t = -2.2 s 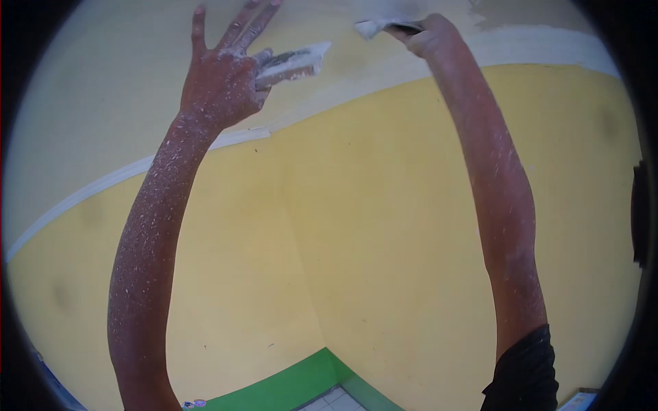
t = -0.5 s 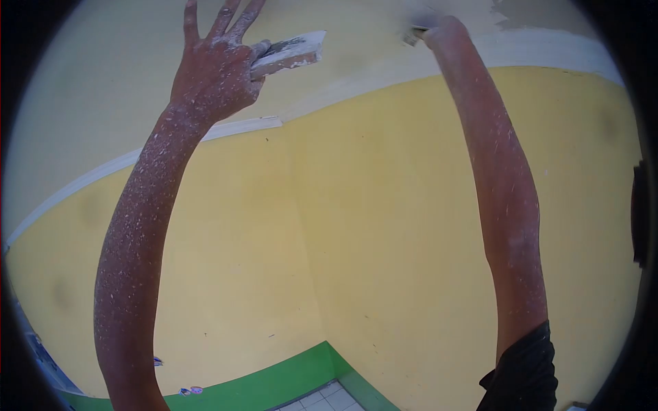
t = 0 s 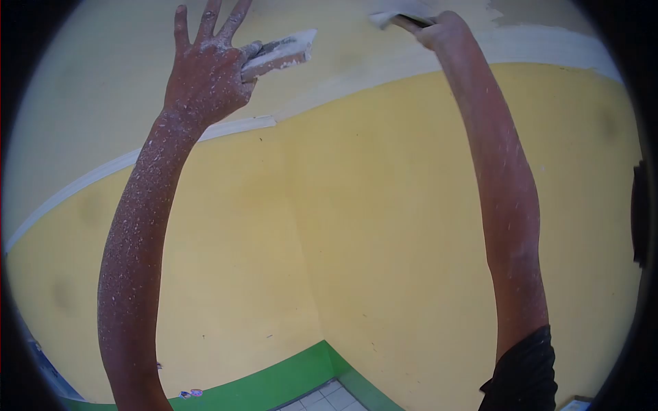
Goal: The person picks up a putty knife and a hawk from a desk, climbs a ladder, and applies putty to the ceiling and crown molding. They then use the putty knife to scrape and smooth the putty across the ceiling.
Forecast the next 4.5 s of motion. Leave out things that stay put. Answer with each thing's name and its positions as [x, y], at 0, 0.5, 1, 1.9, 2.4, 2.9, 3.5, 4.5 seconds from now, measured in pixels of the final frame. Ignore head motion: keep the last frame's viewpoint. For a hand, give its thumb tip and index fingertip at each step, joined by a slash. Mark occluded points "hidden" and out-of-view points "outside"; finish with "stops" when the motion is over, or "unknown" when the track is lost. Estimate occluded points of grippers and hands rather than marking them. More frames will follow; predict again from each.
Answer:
putty-smeared rectangular hawk board: [275, 57] [265, 68] [294, 69] [322, 139] [319, 179] [290, 370] outside outside
putty knife: [397, 20] [423, 33] [380, 19] [413, 31] [386, 28] [288, 311] [342, 334] [334, 372]
left hand: [262, 63]/[260, 47] [251, 74]/[247, 57] [288, 76]/[282, 61] [297, 136]/[297, 131] [301, 186]/[309, 170] [288, 373]/[287, 372] outside/[283, 410] outside
right hand: [409, 27]/[414, 22] [407, 15]/[412, 13] [382, 15]/[391, 8] [407, 17]/[406, 15] [378, 15]/[368, 14] [291, 316]/[280, 310] [357, 344]/[359, 342] [363, 383]/[361, 384]

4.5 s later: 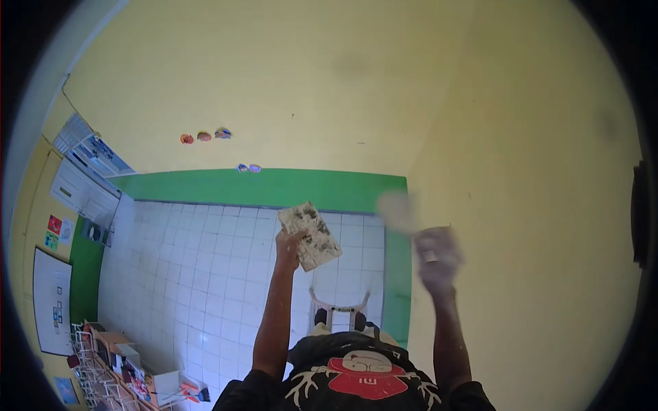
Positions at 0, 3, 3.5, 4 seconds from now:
putty-smeared rectangular hawk board: [311, 236] hidden hidden [427, 259]

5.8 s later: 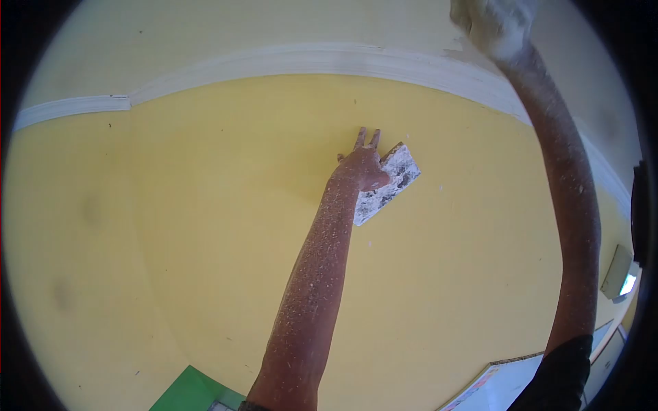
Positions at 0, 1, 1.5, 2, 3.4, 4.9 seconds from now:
putty-smeared rectangular hawk board: [388, 183] [388, 186] [387, 186] [386, 190] outside hidden
dusty piece of sandpaper: [463, 12] outside [464, 15] [431, 36] [335, 5] [394, 46]
left hand: [388, 182]/[370, 172] [383, 189]/[372, 163] [384, 187]/[370, 170] [385, 188]/[371, 175] outside unknown
right hand: outside [449, 0]/outside outside [431, 47]/[415, 26] outside [374, 35]/[406, 40]

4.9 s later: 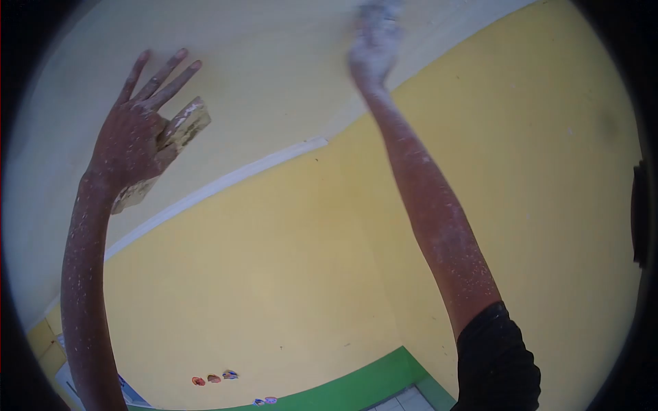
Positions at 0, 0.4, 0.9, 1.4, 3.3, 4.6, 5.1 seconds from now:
putty-smeared rectangular hawk board: [170, 144] [182, 132] [188, 133] [185, 131] [189, 134] [183, 139] [179, 141]
dusty piece of sandpaper: [378, 14] [388, 27] [328, 36] [322, 36] [362, 41] [394, 45] [395, 37]
left hand: [168, 139]/[163, 149] [172, 132]/[176, 138] [179, 130]/[195, 127] [176, 134]/[175, 136] [183, 133]/[181, 135] [176, 132]/[170, 137] [173, 136]/[168, 141]
right hand: [357, 26]/[378, 2] [352, 33]/[371, 13] [318, 49]/[346, 33] [316, 47]/[334, 25] [353, 40]/[374, 33] [389, 42]/[384, 42] [376, 40]/[374, 39]

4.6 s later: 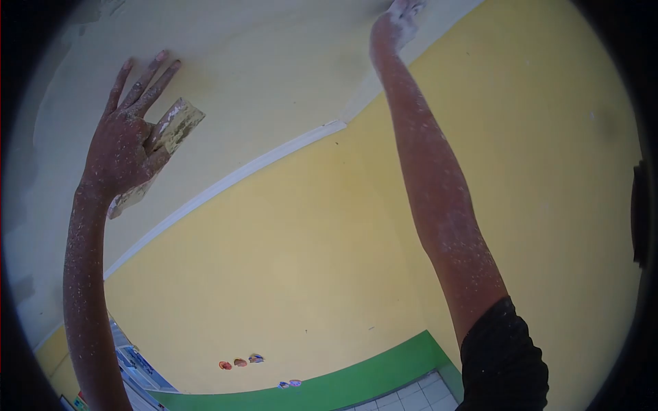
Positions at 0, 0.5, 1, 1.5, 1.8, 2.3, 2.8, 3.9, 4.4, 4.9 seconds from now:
putty-smeared rectangular hawk board: [164, 144] [163, 146] [165, 145] [165, 145] [166, 145] [164, 146] [175, 130] hidden hidden hidden
dusty piece of sandpaper: [410, 7] outside [399, 14] [406, 8] [403, 9] [405, 4] outside hidden hidden hidden
left hand: [155, 138]/[150, 144] [156, 142]/[150, 148] [155, 142]/[149, 149] [153, 144]/[149, 147] [155, 142]/[152, 144] [152, 143]/[149, 147] [162, 149]/[176, 134] unknown
right hand: [404, 4]/[398, 5] [387, 2]/[385, 2] [404, 1]/[392, 4] outside outside outside outside unknown

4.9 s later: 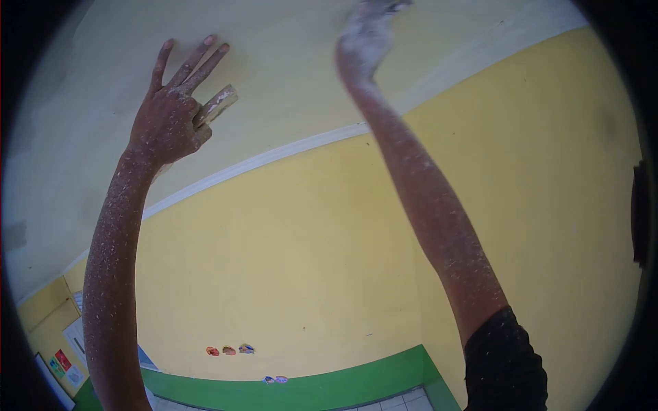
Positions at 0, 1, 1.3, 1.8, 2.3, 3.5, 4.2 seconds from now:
putty-smeared rectangular hawk board: [209, 112] [217, 113] [219, 110] [232, 118] [236, 124] [234, 130] [230, 137]
dusty piece of sandpaper: [389, 7] [393, 19] [350, 20] [306, 46] [347, 50] [371, 52] [378, 54]
left hand: [198, 120]/[193, 130] [206, 120]/[202, 124] [207, 120]/[204, 125] [224, 125]/[223, 127] [231, 129]/[228, 130] stops
right hand: [375, 14]/outside [378, 30]/[379, 14] [356, 28]/[367, 15] [309, 57]/[320, 38] [337, 56]/[348, 45] [379, 50]/[393, 47] [369, 51]/[377, 44]

